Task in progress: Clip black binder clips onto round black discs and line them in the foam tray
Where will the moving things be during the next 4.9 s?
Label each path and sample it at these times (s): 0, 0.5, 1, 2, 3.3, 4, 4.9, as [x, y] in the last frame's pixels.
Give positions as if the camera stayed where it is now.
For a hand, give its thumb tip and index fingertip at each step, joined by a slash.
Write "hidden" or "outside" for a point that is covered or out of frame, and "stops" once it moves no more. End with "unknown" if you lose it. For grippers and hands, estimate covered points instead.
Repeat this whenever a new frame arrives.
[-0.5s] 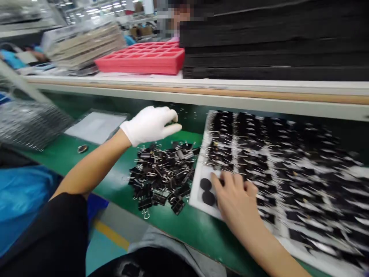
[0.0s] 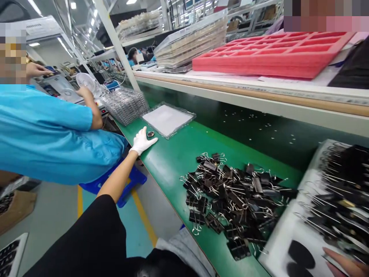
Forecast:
round metal-rimmed part: [150, 135] [182, 149] [215, 145] hidden hidden hidden hidden
round black disc: hidden hidden [216, 142] [212, 143] [219, 150] [213, 146] [216, 146]
black binder clip: hidden hidden hidden [225, 152] [229, 155] [219, 143] [210, 144]
left hand: [156, 139]/[146, 128] [186, 155]/[183, 148] [220, 152]/[217, 141] [212, 148]/[220, 145] [223, 157]/[221, 150] [220, 150]/[212, 143] [211, 149]/[211, 143]

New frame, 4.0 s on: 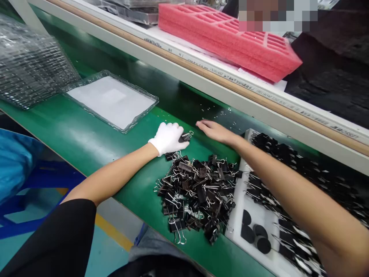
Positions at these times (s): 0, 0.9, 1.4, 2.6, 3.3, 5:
round black disc: [181, 139] [184, 140] [183, 141] [186, 141] [193, 140] [276, 212]
black binder clip: [186, 137] [177, 138] [177, 139] [180, 140] [186, 137] [269, 208]
black binder clip: hidden [191, 143] [191, 144] [191, 143] [199, 141] hidden
left hand: [188, 144]/[179, 136] [180, 144]/[177, 136] [179, 144]/[177, 136] [183, 145]/[182, 137] [188, 122]/[178, 139] [185, 117]/[182, 122]
right hand: [197, 124]/[197, 131] [191, 139]/[201, 141] [190, 119]/[188, 121] [193, 120]/[190, 122] [198, 142]/[199, 145] [273, 214]/[270, 208]

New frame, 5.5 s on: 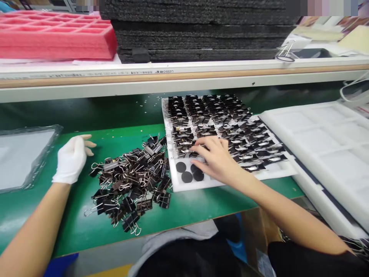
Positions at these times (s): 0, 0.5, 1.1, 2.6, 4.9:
round black disc: hidden [182, 168] [153, 159] [133, 143] hidden
round metal-rimmed part: hidden hidden outside [129, 139] hidden
right hand: [192, 160]/[191, 154] [181, 173]/[179, 165] [156, 166]/[148, 157] [152, 153]/[126, 147] unknown

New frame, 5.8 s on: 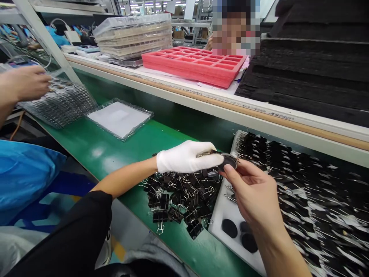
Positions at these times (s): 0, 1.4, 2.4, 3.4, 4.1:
round black disc: [228, 162] [179, 140] [178, 147] [179, 142] [238, 169]
black binder clip: hidden hidden [173, 147] [174, 141] [230, 165]
black binder clip: hidden [177, 148] [180, 147] [176, 137] [291, 187]
left hand: [221, 156]/[211, 160] [181, 129]/[165, 139] [177, 138]/[171, 148] [178, 133]/[175, 141] [232, 159]/[207, 162]
right hand: [227, 164]/[228, 157] [189, 132]/[189, 132] [192, 130]/[193, 134] unknown

